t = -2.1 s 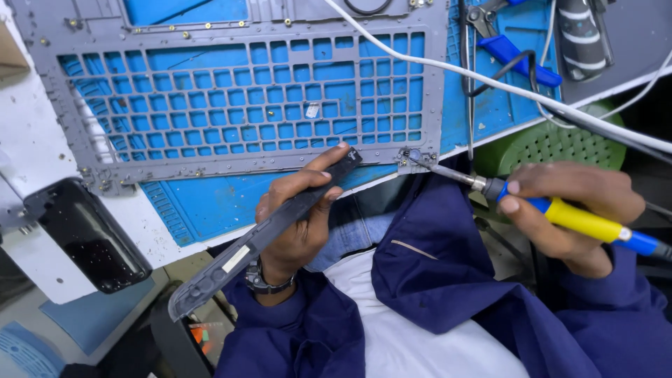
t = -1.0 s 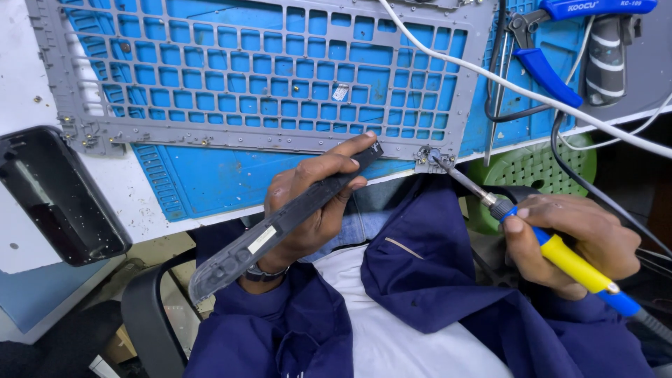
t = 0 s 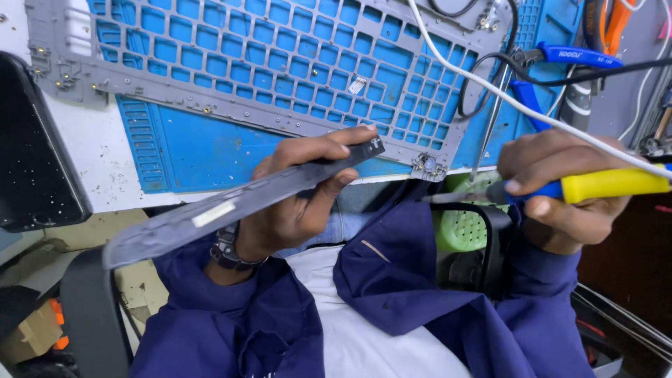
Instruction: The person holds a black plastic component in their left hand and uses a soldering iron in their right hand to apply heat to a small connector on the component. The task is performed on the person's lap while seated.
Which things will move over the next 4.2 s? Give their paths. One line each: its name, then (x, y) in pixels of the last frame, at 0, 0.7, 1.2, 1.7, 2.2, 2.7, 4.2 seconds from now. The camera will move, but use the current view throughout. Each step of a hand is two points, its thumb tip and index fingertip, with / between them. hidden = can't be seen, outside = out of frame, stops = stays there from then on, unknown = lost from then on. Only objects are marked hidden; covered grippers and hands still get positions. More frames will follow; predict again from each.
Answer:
long black plastic strip with white label: (250, 197) (251, 175) (250, 177) (249, 177) (246, 176) (248, 175) (242, 178)
yellow and blue soldering iron: (556, 189) (490, 76) (480, 83) (484, 82) (510, 76) (505, 81) (515, 93)
left hand: (351, 176)/(342, 152) (340, 162)/(336, 134) stops
right hand: (526, 206)/(516, 188) (472, 102)/(468, 97) (460, 109)/(458, 103) (464, 107)/(463, 100) (491, 95)/(488, 88) (481, 98)/(485, 88) (490, 97)/(510, 77)

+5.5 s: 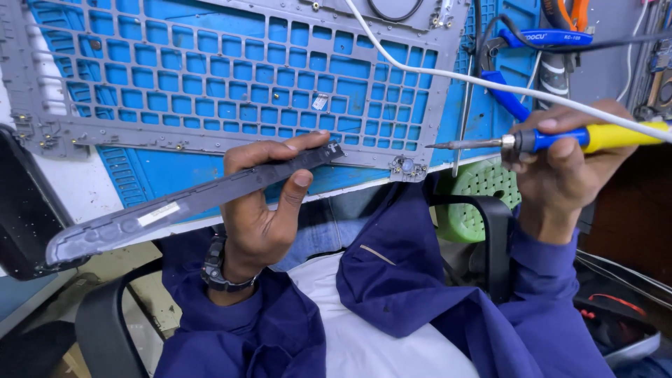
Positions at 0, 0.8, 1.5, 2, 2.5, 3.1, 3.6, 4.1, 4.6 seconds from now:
long black plastic strip with white label: (200, 200) (227, 188) (228, 189) (212, 193) (202, 200) stops
yellow and blue soldering iron: (567, 140) (514, 229) (506, 226) (537, 186) (522, 173) stops
right hand: (559, 146)/(547, 127) (479, 209)/(493, 206) (476, 207)/(489, 207) (510, 179)/(518, 171) (497, 165)/(506, 164) (500, 164)/(510, 162) (501, 188)/(512, 173) (497, 190)/(505, 174) (498, 189)/(506, 173)

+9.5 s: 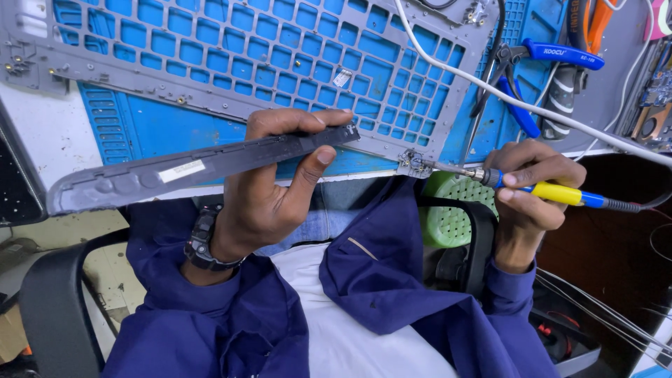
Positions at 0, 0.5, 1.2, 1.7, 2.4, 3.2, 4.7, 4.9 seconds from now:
long black plastic strip with white label: (210, 165) (211, 166) (213, 157) (213, 159) (213, 161) (224, 164) stops
yellow and blue soldering iron: (526, 187) (525, 187) (554, 165) (542, 126) (541, 120) (530, 214) (512, 216) (509, 217)
right hand: (501, 195)/(514, 183) (502, 197)/(514, 183) (530, 174)/(537, 160) (529, 128)/(521, 122) (529, 116)/(525, 114) (510, 212)/(527, 202) (488, 214)/(503, 206) (485, 216)/(499, 209)

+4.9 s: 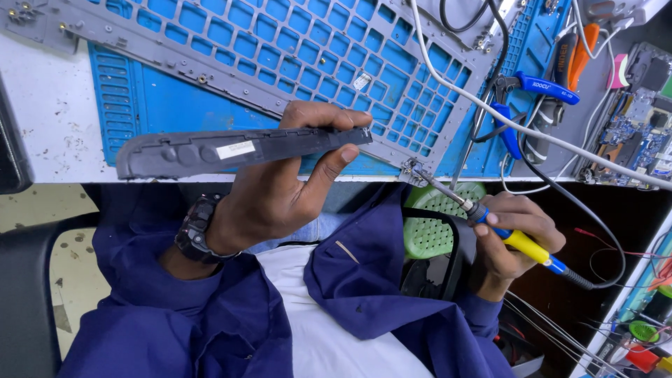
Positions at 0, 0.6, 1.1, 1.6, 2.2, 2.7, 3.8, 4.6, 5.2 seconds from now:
long black plastic strip with white label: (250, 148) (245, 147) (241, 154) (242, 155) (242, 153) (243, 153) (237, 153) stops
yellow and blue soldering iron: (500, 228) (534, 183) (526, 179) stops
right hand: (479, 226)/(491, 220) (518, 181)/(528, 178) (506, 178)/(512, 172) (507, 172)/(511, 169) (508, 173)/(512, 171) (509, 170)/(513, 168) (508, 170)/(510, 168) (509, 167)/(510, 168) (506, 172)/(511, 170)

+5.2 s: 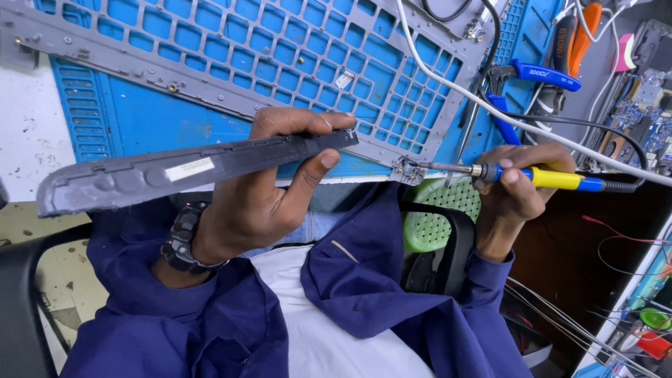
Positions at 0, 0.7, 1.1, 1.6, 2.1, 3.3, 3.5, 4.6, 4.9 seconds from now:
long black plastic strip with white label: (208, 166) (205, 166) (203, 165) (204, 164) (222, 156) (221, 168) (214, 162) (230, 174) (230, 175)
yellow and blue soldering iron: (523, 175) (520, 174) (523, 173) (526, 174) (549, 168) (549, 146) (547, 142) (449, 268) (444, 263)
left hand: (331, 157)/(325, 129) (332, 159)/(325, 129) (335, 155)/(327, 128) (337, 152)/(328, 128) (335, 154)/(330, 125) (337, 150)/(331, 120) (329, 142)/(325, 116) (329, 154)/(328, 122) (329, 156)/(328, 123)
right hand: (503, 168)/(508, 165) (502, 166)/(508, 163) (505, 167)/(506, 164) (507, 164)/(510, 162) (520, 168)/(534, 157) (532, 150)/(534, 139) (526, 155)/(527, 138) (434, 246)/(442, 247) (429, 239)/(435, 242)

